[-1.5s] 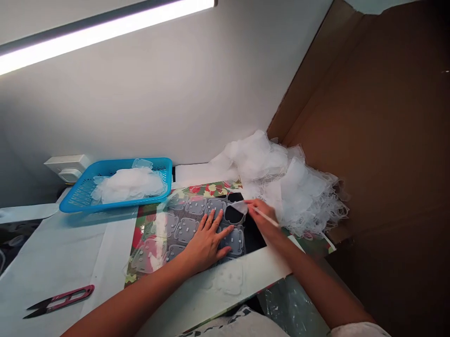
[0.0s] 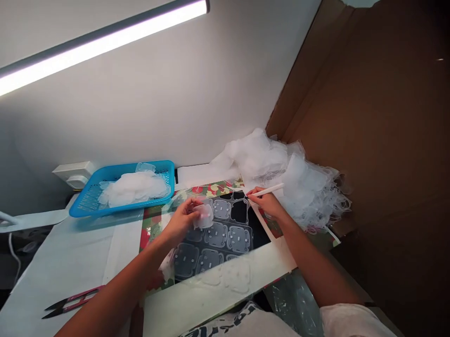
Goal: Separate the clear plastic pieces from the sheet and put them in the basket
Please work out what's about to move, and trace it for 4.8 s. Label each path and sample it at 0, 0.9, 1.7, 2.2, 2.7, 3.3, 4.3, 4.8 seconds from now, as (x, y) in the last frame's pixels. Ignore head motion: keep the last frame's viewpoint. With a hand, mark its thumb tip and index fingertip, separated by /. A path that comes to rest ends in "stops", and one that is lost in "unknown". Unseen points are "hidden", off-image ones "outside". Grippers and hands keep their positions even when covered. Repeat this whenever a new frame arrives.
white pen-like tool: (267, 190) (236, 218) (271, 202) (248, 190) (246, 187) (220, 209) (261, 189) (233, 202)
small bunch of clear plastic pieces: (203, 216) hidden (199, 221) (218, 210) (214, 210) hidden (196, 214) (200, 213)
left hand: (202, 209)/(202, 209) (212, 231)/(216, 221) (217, 199)/(216, 213) (220, 208)/(220, 207) (213, 204)/(210, 207) (194, 229)/(201, 217) (193, 229)/(199, 222) (208, 207)/(205, 203)
right hand: (248, 195)/(251, 199) (221, 218)/(224, 222) (245, 201)/(249, 207) (228, 198)/(236, 201) (231, 193)/(236, 197) (204, 214)/(210, 217) (240, 187)/(244, 194) (213, 207)/(218, 211)

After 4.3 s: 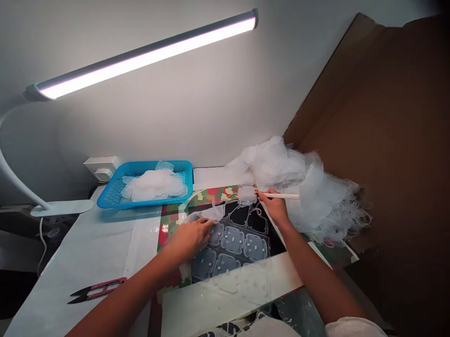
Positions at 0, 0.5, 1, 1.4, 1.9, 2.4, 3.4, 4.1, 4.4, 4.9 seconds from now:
white pen-like tool: (281, 196) (253, 207) (248, 192) (252, 190) (232, 199) (216, 207) (240, 191) (238, 193) (228, 194) (239, 189)
small bunch of clear plastic pieces: (212, 214) (217, 215) (219, 214) (215, 215) (173, 180) hidden hidden hidden hidden hidden
clear plastic piece: hidden hidden hidden hidden hidden (197, 208) (216, 194) (207, 215) (206, 219) (198, 225)
left hand: (210, 229)/(215, 223) (226, 209)/(221, 204) (221, 208)/(221, 209) (216, 207)/(213, 211) (181, 178)/(177, 179) (200, 229)/(202, 215) (199, 230)/(202, 218) (210, 212)/(204, 212) (207, 212)/(201, 218) (191, 217)/(185, 222)
right hand: (258, 192)/(262, 199) (233, 209)/(237, 214) (230, 198)/(238, 201) (235, 194)/(239, 198) (214, 202)/(219, 207) (203, 209)/(207, 212) (224, 191)/(225, 196) (215, 202)/(221, 206) (210, 201)/(218, 205) (221, 194)/(226, 198)

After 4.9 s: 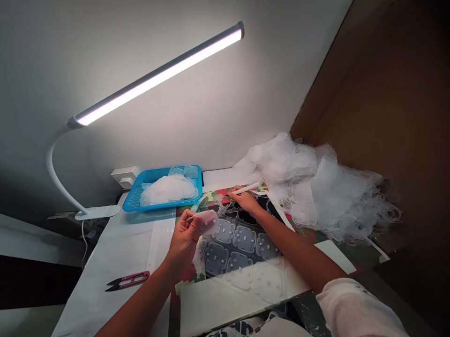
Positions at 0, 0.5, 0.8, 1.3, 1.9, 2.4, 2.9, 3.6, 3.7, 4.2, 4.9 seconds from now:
white pen-like tool: (246, 188) (278, 210) (299, 218) (304, 219) (289, 204) (291, 219) (285, 233) (329, 221) (329, 226) (295, 206) (306, 204)
clear plastic die-cut sheet: (237, 245) (239, 246) (241, 246) (239, 245) (238, 244) (231, 228) (227, 225) (229, 224) (225, 222) (228, 223) (243, 228)
clear plastic piece: (207, 223) (218, 231) (223, 230) (208, 209) hidden hidden hidden hidden hidden hidden hidden
stack of clear plastic pieces: hidden hidden hidden hidden (263, 224) (263, 224) (263, 224) (284, 212) (280, 213) (264, 226) (234, 229)
left hand: (200, 216)/(196, 221) (209, 221)/(206, 225) (213, 220)/(208, 223) (202, 197)/(198, 201) (223, 210)/(223, 211) (255, 242)/(261, 229) (256, 254)/(263, 237) (259, 246)/(260, 236) (261, 225)/(261, 228) (267, 221)/(265, 221) (239, 218)/(241, 218)
right hand: (229, 194)/(234, 198) (251, 213)/(254, 218) (271, 215)/(272, 221) (276, 216)/(276, 221) (266, 204)/(269, 208) (269, 218)/(272, 223) (267, 234)/(270, 239) (300, 211)/(303, 220) (297, 215)/(300, 224) (274, 211)/(279, 216) (278, 205)/(284, 211)

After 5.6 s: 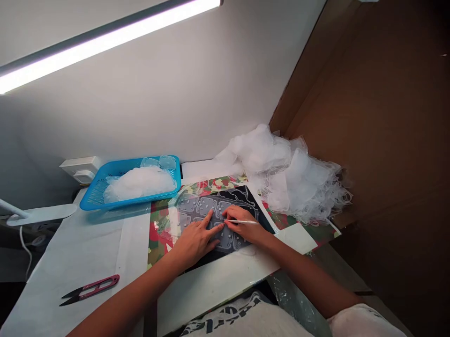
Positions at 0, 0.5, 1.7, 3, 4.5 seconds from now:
white pen-like tool: (241, 222) (276, 197) (250, 189) (222, 222) (237, 188)
clear plastic die-cut sheet: (213, 218) (217, 220) (223, 221) (213, 226) (225, 226)
stack of clear plastic pieces: hidden hidden (225, 219) hidden (207, 221)
left hand: (217, 239)/(224, 225) (217, 241)/(223, 228) (225, 215)/(222, 219) (197, 232)/(204, 219) (209, 212)/(205, 216)
right hand: (228, 221)/(230, 225) (256, 195)/(258, 200) (235, 197)/(241, 200) (210, 218)/(211, 223) (222, 196)/(230, 197)

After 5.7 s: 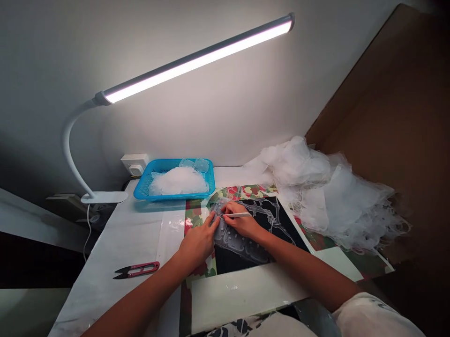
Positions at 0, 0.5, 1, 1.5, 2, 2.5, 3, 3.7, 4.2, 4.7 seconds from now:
white pen-like tool: (238, 214) (289, 197) (283, 206) (275, 218) (261, 203) (253, 186) (299, 239) (291, 256) (289, 247) (291, 246)
clear plastic die-cut sheet: (243, 236) (250, 233) (257, 236) (257, 236) (255, 237) (249, 234) (252, 225) stops
stack of clear plastic pieces: hidden hidden (215, 242) (215, 245) (222, 240) (221, 233) (237, 241) (243, 241) (240, 240) (238, 245)
left hand: (206, 236)/(218, 218) (205, 236)/(217, 220) (238, 217)/(236, 222) (228, 211)/(233, 233) (235, 221)/(235, 227) (226, 216)/(230, 216) (237, 229)/(244, 227) (247, 246)/(251, 240) (243, 234)/(241, 257) (240, 232)/(236, 254)
right hand: (222, 216)/(226, 220) (265, 193)/(269, 199) (258, 205)/(262, 211) (249, 225)/(253, 229) (239, 210)/(243, 215) (236, 191)/(243, 195) (266, 212)/(251, 213) (258, 226)/(252, 229) (259, 219)/(252, 223) (259, 219)/(249, 216)

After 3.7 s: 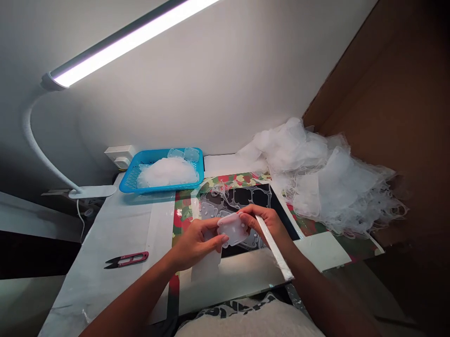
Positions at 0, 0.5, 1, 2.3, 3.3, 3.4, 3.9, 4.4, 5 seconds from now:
white pen-like tool: (274, 246) (273, 237) (274, 236) hidden (235, 236) (249, 273) (255, 302) (254, 303) (259, 305)
red and black thread snips: (127, 259) (127, 259) (127, 259) (123, 257) (183, 243) (192, 241) (214, 260) (215, 261) (216, 269)
stack of clear plastic pieces: (226, 232) (223, 232) (221, 236) (119, 333) (163, 302) (174, 299) (192, 292) stops
left hand: (229, 237)/(235, 230) (226, 225)/(224, 248) (222, 224)/(219, 245) (116, 301)/(123, 293) (172, 267)/(182, 259) (182, 262)/(192, 256) (206, 259)/(213, 257) (206, 261)/(213, 260) (206, 270)/(215, 267)
right hand: (241, 217)/(237, 219) (243, 209)/(238, 213) (243, 210)/(235, 206) (121, 275)/(116, 266) (196, 226)/(185, 218) (205, 245)/(195, 230) (220, 266)/(208, 248) (219, 267)/(208, 249) (220, 275)/(208, 257)

